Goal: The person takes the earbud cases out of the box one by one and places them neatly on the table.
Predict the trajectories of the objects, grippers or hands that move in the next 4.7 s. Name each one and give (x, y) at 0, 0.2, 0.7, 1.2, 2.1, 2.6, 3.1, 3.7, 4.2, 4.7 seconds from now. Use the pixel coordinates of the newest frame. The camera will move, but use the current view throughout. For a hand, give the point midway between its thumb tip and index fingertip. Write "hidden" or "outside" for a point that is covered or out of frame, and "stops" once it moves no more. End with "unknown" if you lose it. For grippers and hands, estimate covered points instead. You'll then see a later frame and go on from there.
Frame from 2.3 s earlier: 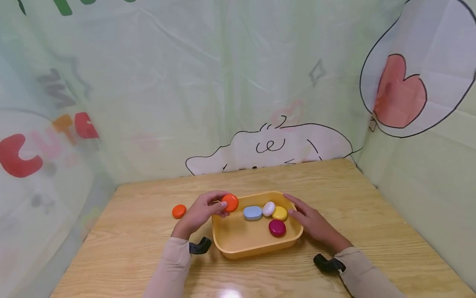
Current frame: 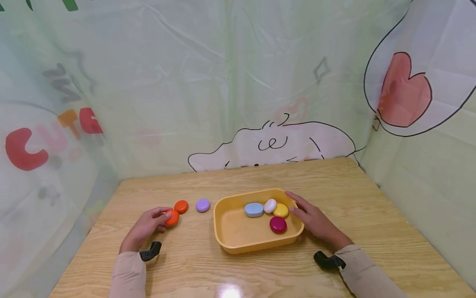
left hand: (183, 211) (183, 211) (183, 213) (183, 213) (182, 214) (181, 213) (185, 205) (224, 197) (248, 195) (271, 197)

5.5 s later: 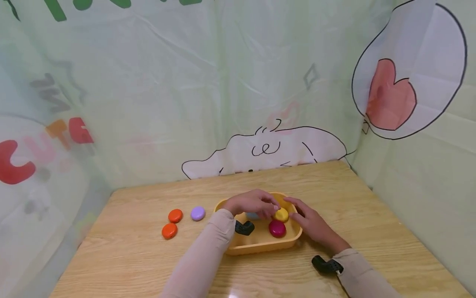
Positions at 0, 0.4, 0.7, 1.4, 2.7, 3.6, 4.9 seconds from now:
round magenta earbud case: (277, 228) (277, 228) (277, 229) (285, 234) (264, 213) (230, 206) (197, 222)
left hand: (288, 210) (286, 220) (286, 224) (294, 232) (275, 212) (242, 205) (208, 220)

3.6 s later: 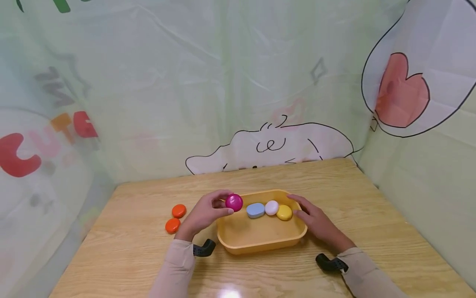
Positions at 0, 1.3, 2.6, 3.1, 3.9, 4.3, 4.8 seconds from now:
round magenta earbud case: (234, 203) (201, 218) (195, 222) stops
left hand: (246, 202) (212, 216) (205, 217) (208, 213) (241, 198) (256, 200) (269, 203)

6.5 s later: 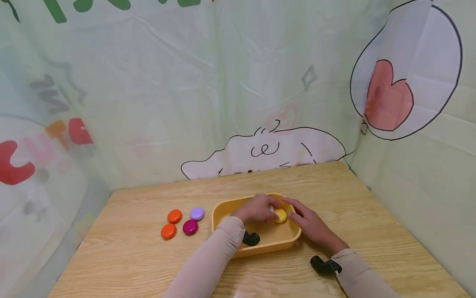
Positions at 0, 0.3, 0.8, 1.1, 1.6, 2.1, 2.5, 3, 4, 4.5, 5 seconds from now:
round yellow earbud case: (280, 215) (280, 216) (281, 216) (279, 214) (272, 210) (264, 208) (257, 206) (252, 210) (233, 211) (215, 213) (199, 220)
left hand: (291, 213) (292, 215) (293, 216) (292, 215) (284, 209) (277, 206) (271, 206) (267, 208) (247, 209) (229, 211) (213, 217)

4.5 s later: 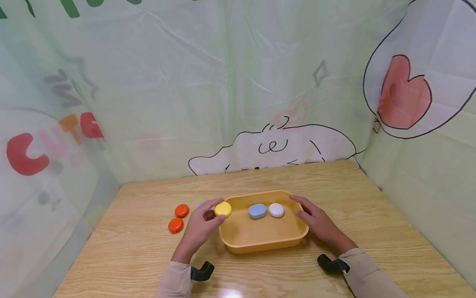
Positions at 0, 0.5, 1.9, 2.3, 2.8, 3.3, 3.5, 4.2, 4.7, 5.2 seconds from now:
round yellow earbud case: (222, 209) (206, 215) (165, 235) (167, 240) (171, 240) stops
left hand: (236, 207) (220, 213) (179, 231) (182, 236) (184, 237) (186, 236) (185, 234) (192, 217) (218, 203) (241, 199)

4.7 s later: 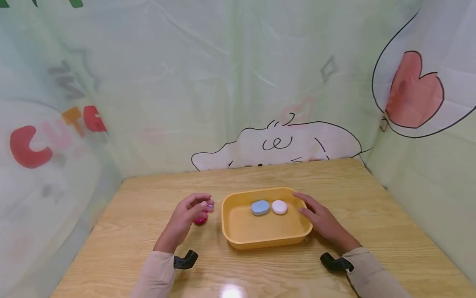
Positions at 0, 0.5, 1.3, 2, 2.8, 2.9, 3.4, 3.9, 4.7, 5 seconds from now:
left hand: (221, 200) (245, 197) (268, 194) (283, 197) (292, 208) (292, 210) (293, 212) (294, 213) (295, 205) (293, 200)

